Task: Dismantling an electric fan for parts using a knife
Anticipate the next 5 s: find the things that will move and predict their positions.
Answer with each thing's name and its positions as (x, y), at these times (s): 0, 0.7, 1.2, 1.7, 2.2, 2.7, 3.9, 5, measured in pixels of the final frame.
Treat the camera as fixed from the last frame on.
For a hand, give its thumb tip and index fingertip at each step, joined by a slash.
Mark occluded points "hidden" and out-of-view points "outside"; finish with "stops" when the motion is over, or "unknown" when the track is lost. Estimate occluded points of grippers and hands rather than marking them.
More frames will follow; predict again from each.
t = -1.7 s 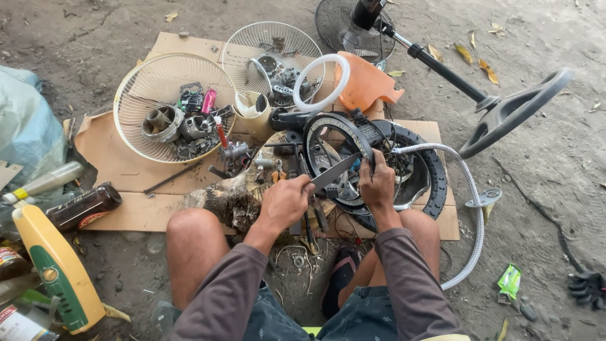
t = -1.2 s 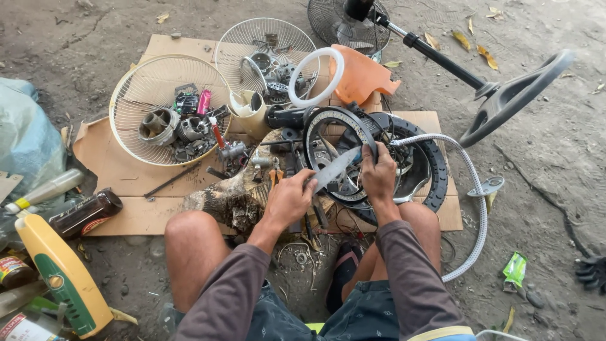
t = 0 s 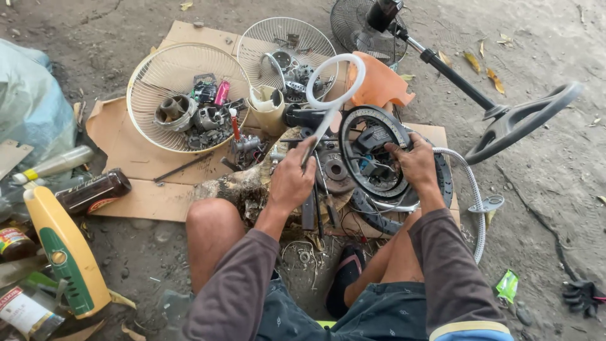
kitchen knife: (319, 134) (363, 170) (363, 175) (362, 177) (361, 176) (360, 173) (352, 172) (351, 166)
black ring with white LED strip: (378, 152) (366, 158) (368, 162) (365, 158) (366, 157) (365, 156) (360, 156) (365, 154)
left hand: (314, 160)/(318, 140) (353, 197)/(353, 173) (351, 197)/(354, 178) (349, 198)/(352, 180) (346, 197)/(353, 179) (339, 189)/(351, 176) (340, 187)/(346, 176) (331, 179)/(335, 160)
right hand: (384, 145)/(394, 142) (393, 158)/(394, 152) (399, 161)/(395, 162) (383, 155)/(390, 156) (381, 155)/(389, 158) (379, 154)/(387, 156) (373, 153)/(382, 158) (388, 157)/(387, 152)

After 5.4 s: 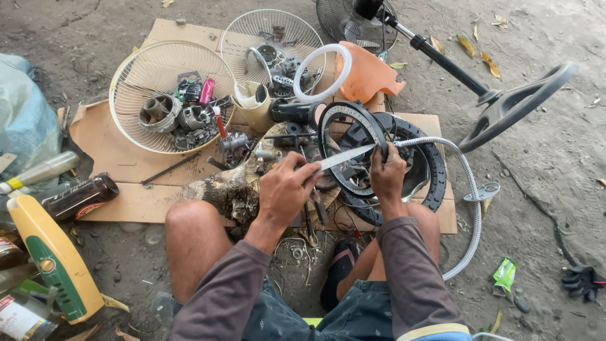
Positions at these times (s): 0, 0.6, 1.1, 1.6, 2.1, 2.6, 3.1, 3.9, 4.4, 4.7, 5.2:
left hand: (317, 172)/(315, 168) (312, 169)/(312, 166) (315, 167)/(315, 165) (315, 175)/(310, 158) (324, 189)/(312, 163) (316, 163)/(309, 149) (308, 162)/(308, 161) (307, 157)/(306, 160) (315, 164)/(311, 167) (312, 168)/(312, 157) (313, 165)/(308, 166)
right hand: (375, 148)/(373, 145) (374, 150)/(370, 145) (376, 149)/(368, 156) (376, 148)/(369, 156) (379, 147)/(370, 156) (378, 147)/(372, 148) (376, 148)/(369, 160) (377, 149)/(369, 157) (376, 149)/(368, 161) (376, 149)/(367, 158) (376, 151)/(366, 156)

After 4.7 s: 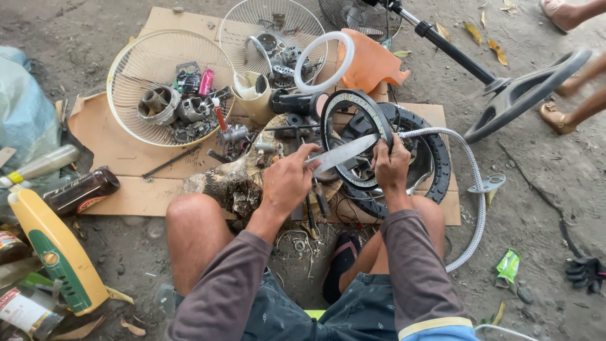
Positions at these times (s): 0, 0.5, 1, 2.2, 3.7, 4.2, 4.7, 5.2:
kitchen knife: (341, 154) (344, 148) (348, 151) (374, 163) (428, 136) (422, 143) (406, 174) (411, 161)
black ring with white LED strip: (357, 139) (358, 142) (361, 146) (369, 130) (370, 127) (368, 125) (382, 123) (365, 124)
left hand: (317, 161)/(316, 149) (317, 158)/(312, 159) (325, 163)/(320, 160) (353, 184)/(353, 163) (398, 143)/(397, 134) (393, 159)/(389, 147) (395, 190)/(396, 173) (402, 184)/(403, 161)
right hand: (383, 140)/(374, 149) (383, 142)/(373, 147) (384, 147)/(375, 154) (436, 145)/(400, 144) (414, 140)/(412, 130) (427, 136)/(413, 136) (436, 152)/(412, 143) (422, 149)/(406, 149)

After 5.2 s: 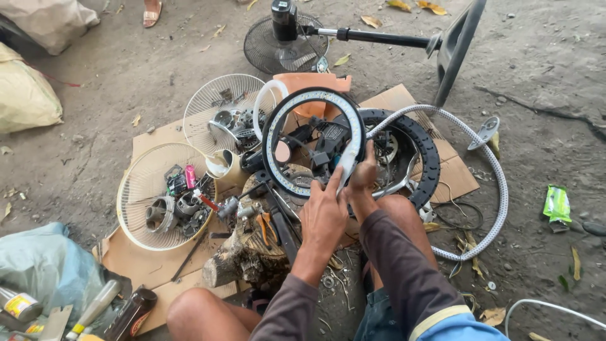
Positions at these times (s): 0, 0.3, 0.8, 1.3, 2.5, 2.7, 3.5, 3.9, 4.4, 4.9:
kitchen knife: (345, 165) (338, 156) (321, 136) (346, 101) (220, 193) (222, 204) (228, 192) (280, 182) (299, 183) (294, 181)
black ring with white LED strip: (313, 143) (315, 141) (315, 135) (315, 137) (284, 154) (269, 146) (295, 146) (306, 154) stops
left hand: (345, 190)/(340, 167) (344, 171)/(330, 152) (308, 164)/(303, 155) (344, 135)/(332, 128) (251, 198)/(241, 194) (248, 199)/(238, 196) (251, 217)/(230, 194) (281, 210)/(269, 186) (293, 215)/(282, 189) (284, 212)/(282, 187)
right hand: (374, 138)/(363, 144) (366, 136)/(351, 155) (366, 137)/(355, 141) (364, 137)/(352, 142) (372, 139)/(327, 137) (345, 152)/(310, 155) (335, 150)/(333, 147) (375, 136)/(340, 140) (381, 131)/(344, 133) (376, 129)/(341, 136)

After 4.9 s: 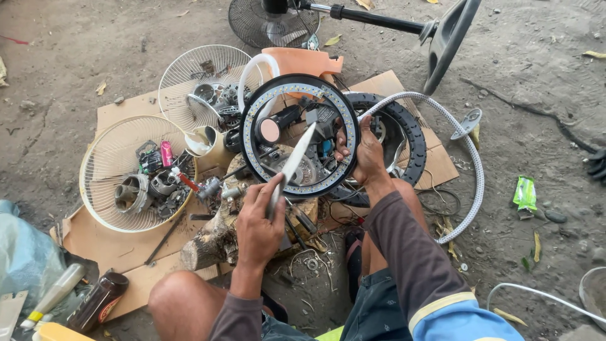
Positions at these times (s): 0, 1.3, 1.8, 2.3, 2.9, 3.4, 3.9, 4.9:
kitchen knife: (292, 166) (306, 179) (305, 182) (302, 182) (296, 178) stops
black ring with white LED strip: (300, 136) (302, 155) (299, 156) (295, 157) stops
left hand: (281, 198)/(279, 172) (301, 208)/(297, 185) (298, 209)/(297, 186) (295, 209)/(295, 187) (286, 203)/(288, 187) (289, 203)/(290, 187) (286, 202)/(287, 188) (283, 203)/(285, 187)
right hand: (375, 114)/(338, 120) (315, 147)/(327, 137) (310, 149)/(323, 138) (309, 151)/(320, 138) (301, 155)/(312, 140) stops

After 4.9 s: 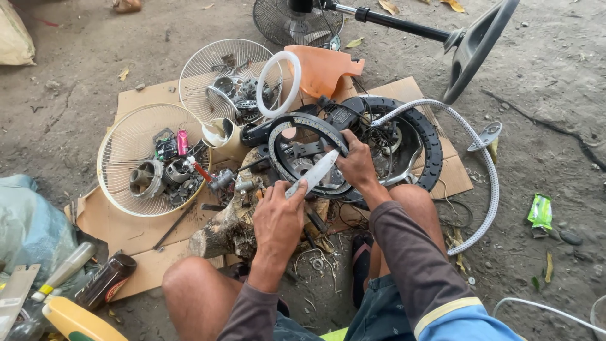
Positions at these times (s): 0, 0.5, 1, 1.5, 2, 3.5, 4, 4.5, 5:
left hand: (301, 197)/(303, 182) (297, 202)/(299, 182) (296, 203)/(304, 185) (298, 200)/(306, 184) (305, 200)/(310, 187) (300, 194)/(295, 191) (311, 205)/(294, 181) (295, 187)/(287, 172) (296, 189)/(294, 192)
right hand: (321, 147)/(330, 140) (321, 147)/(330, 139) (324, 146)/(331, 137) (322, 147)/(329, 138) (324, 149)/(332, 141) (331, 153)/(334, 138) stops

